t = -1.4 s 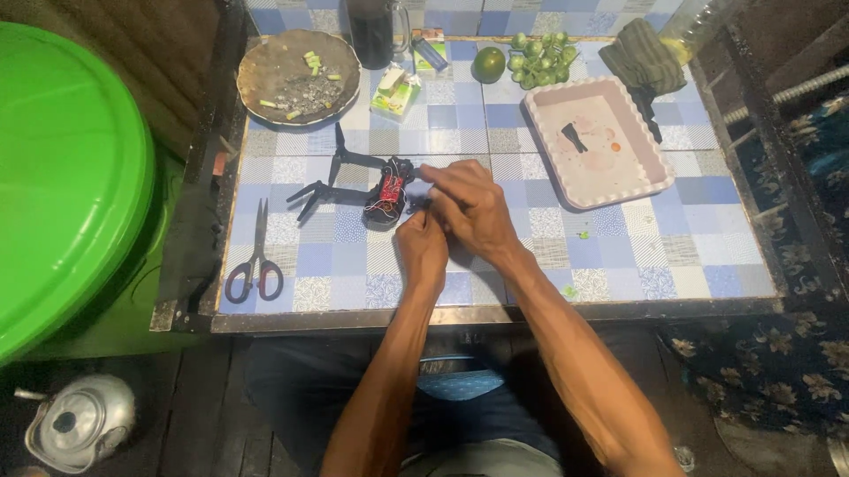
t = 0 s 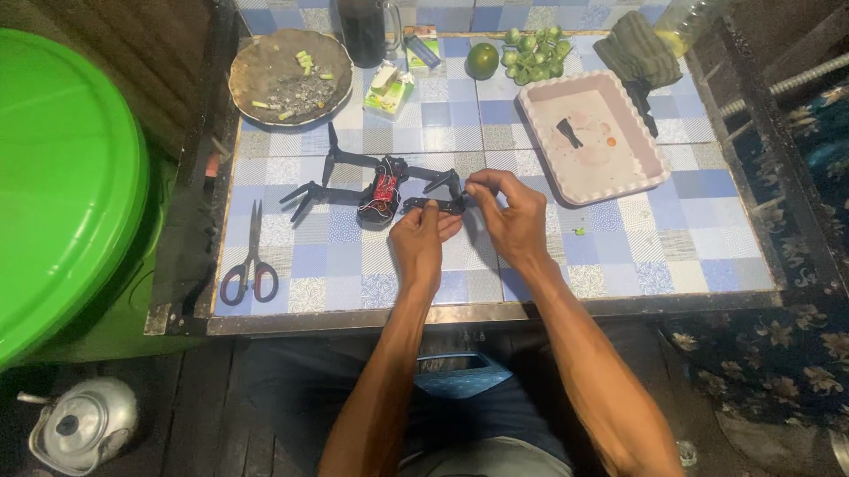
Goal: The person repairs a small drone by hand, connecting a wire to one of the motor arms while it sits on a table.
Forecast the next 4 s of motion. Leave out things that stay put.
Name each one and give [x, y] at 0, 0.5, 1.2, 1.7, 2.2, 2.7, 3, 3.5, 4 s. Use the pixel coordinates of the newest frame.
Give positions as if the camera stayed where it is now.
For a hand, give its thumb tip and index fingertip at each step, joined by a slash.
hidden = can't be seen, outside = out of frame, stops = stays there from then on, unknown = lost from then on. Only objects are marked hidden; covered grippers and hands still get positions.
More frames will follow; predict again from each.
right hand: [470, 186]/[473, 177] [470, 187]/[470, 175] [464, 188]/[460, 167] [470, 183]/[466, 156] [465, 183]/[465, 157] [459, 189]/[454, 169] stops

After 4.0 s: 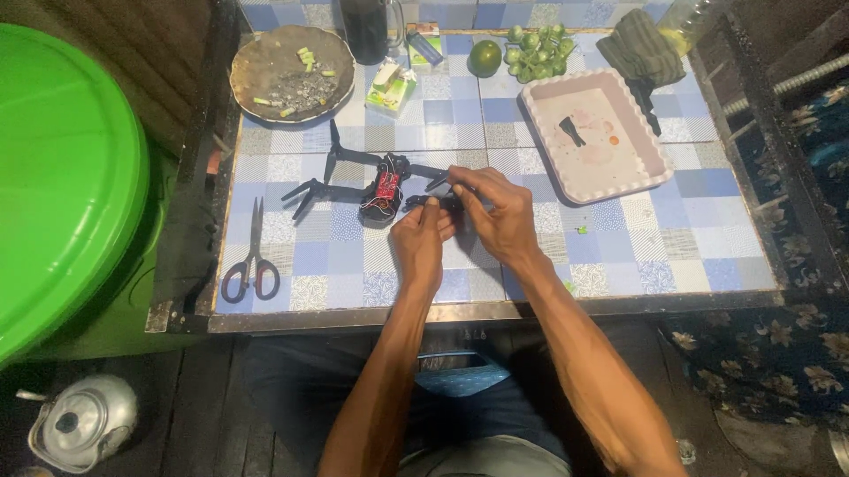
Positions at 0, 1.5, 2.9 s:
right hand: [455, 189]/[450, 168] [474, 192]/[472, 171] [467, 193]/[467, 166]

